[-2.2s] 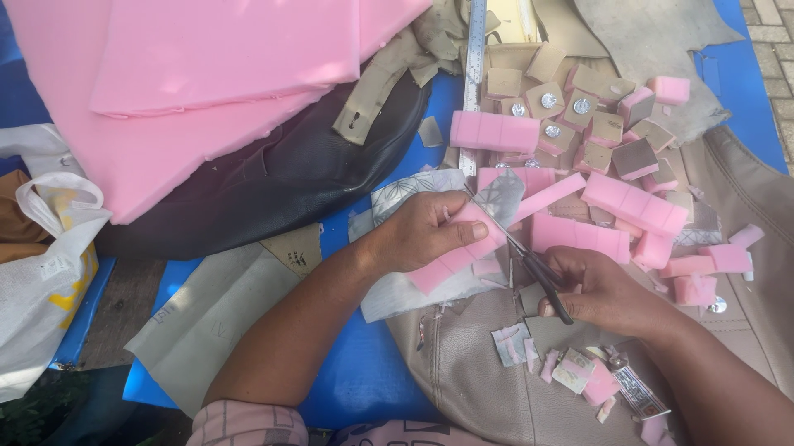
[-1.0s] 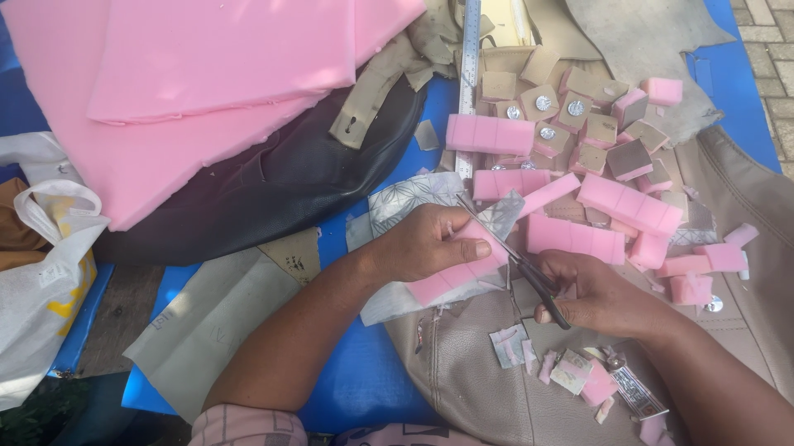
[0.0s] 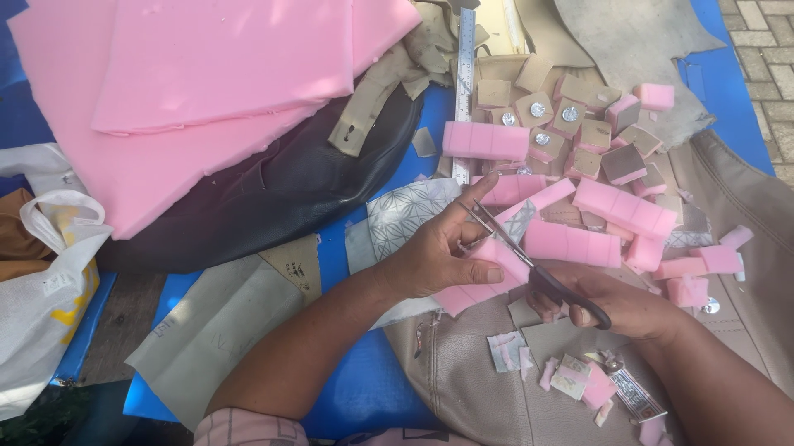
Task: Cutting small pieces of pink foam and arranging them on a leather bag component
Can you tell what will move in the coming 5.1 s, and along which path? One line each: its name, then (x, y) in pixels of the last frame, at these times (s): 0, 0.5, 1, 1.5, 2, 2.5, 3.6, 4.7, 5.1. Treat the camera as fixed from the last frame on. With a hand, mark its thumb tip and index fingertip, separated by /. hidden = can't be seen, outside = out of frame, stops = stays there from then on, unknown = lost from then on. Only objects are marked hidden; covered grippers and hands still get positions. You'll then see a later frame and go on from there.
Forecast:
black-handled scissors: (533, 269) (533, 290) (530, 297) (553, 273) (549, 242) (551, 298) (551, 298) (540, 303) (552, 280)
pink foam strip with patterned backing: (481, 278) (492, 291) (493, 296) (484, 281) (478, 254) (494, 247) (500, 257) (517, 263) (471, 233)
pink foam strip with gray backing: (572, 244) (572, 244) (572, 244) (572, 244) (572, 244) (547, 253) (558, 249) (477, 225) (510, 278)
pink foam strip: (538, 202) (538, 202) (538, 202) (538, 202) (547, 202) (575, 229) stops
small gray patterned fabric scrap: (515, 227) (529, 267) (529, 283) (521, 304) stops
left hand: (496, 276)/(490, 177) (497, 301)/(501, 267) (501, 312)/(490, 289) (499, 286)/(514, 211) (468, 213)/(480, 201) (486, 238)/(480, 213) (489, 254)/(493, 207) (474, 226)/(468, 205) (508, 286)/(509, 266)
right hand: (575, 317)/(550, 315) (589, 339)/(543, 331) (580, 343)/(536, 337) (599, 336)/(557, 320) (575, 288)/(584, 254) (575, 310)/(586, 285) (576, 253)/(552, 229) (553, 308)/(560, 285) (550, 285)/(557, 274)

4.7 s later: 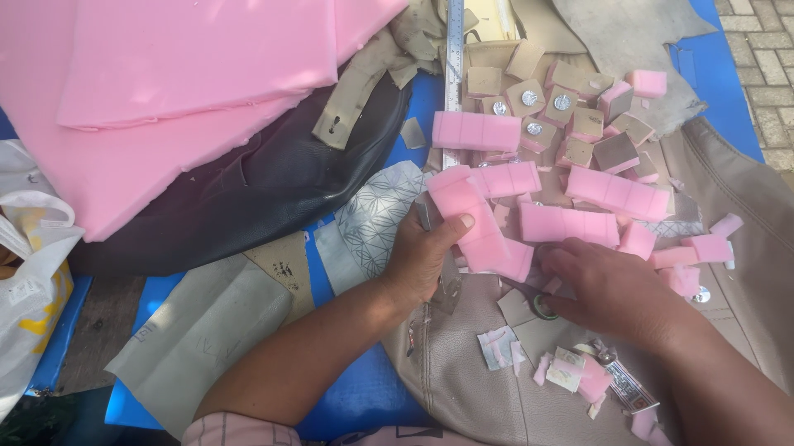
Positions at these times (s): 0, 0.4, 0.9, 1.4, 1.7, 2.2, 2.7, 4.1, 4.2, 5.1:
black-handled scissors: (533, 297) (546, 273) (549, 227) (515, 243) (513, 249) (526, 240) (511, 248) (517, 237) (526, 230) (513, 236)
pink foam strip with patterned backing: (511, 258) (463, 228) (514, 175) stops
pink foam strip with gray backing: (470, 222) (508, 278) (413, 185) (436, 188) (439, 188) (437, 187) (454, 199) (496, 220) (494, 222) (486, 222)
left hand: (466, 220)/(460, 198) (502, 282)/(502, 261) (432, 191)/(406, 147) (446, 198)/(434, 170) (447, 202)/(435, 166) (439, 201)/(435, 171) (457, 213)/(453, 185) (498, 242)/(498, 203) (503, 244)/(499, 197) (489, 242)/(469, 208)
right hand: (547, 301)/(553, 278) (543, 278)/(551, 266) (567, 280)/(565, 267) (522, 299)/(537, 280) (521, 307)/(534, 288) (526, 286)/(530, 283) (513, 291)/(529, 286) (507, 284)/(519, 288) (511, 276)/(524, 284) (504, 280)/(521, 278)

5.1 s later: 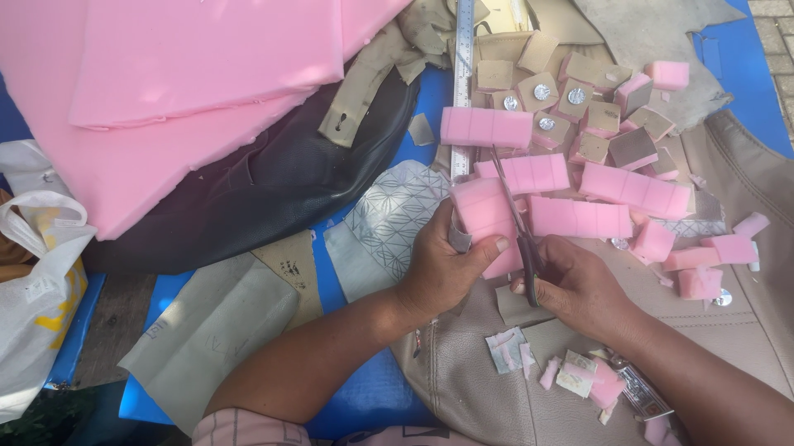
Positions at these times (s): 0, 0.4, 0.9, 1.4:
black-handled scissors: (521, 235) (530, 231) (510, 237) (537, 229)
pink foam strip with gray backing: (488, 227) (472, 212) (450, 191) (506, 239)
left hand: (496, 241)/(476, 207) (477, 226)/(461, 189) (462, 205)/(439, 166) (513, 247)/(501, 218)
right hand: (511, 279)/(529, 277) (521, 270)/(532, 271) (511, 285)/(533, 278) (529, 274)/(545, 245)

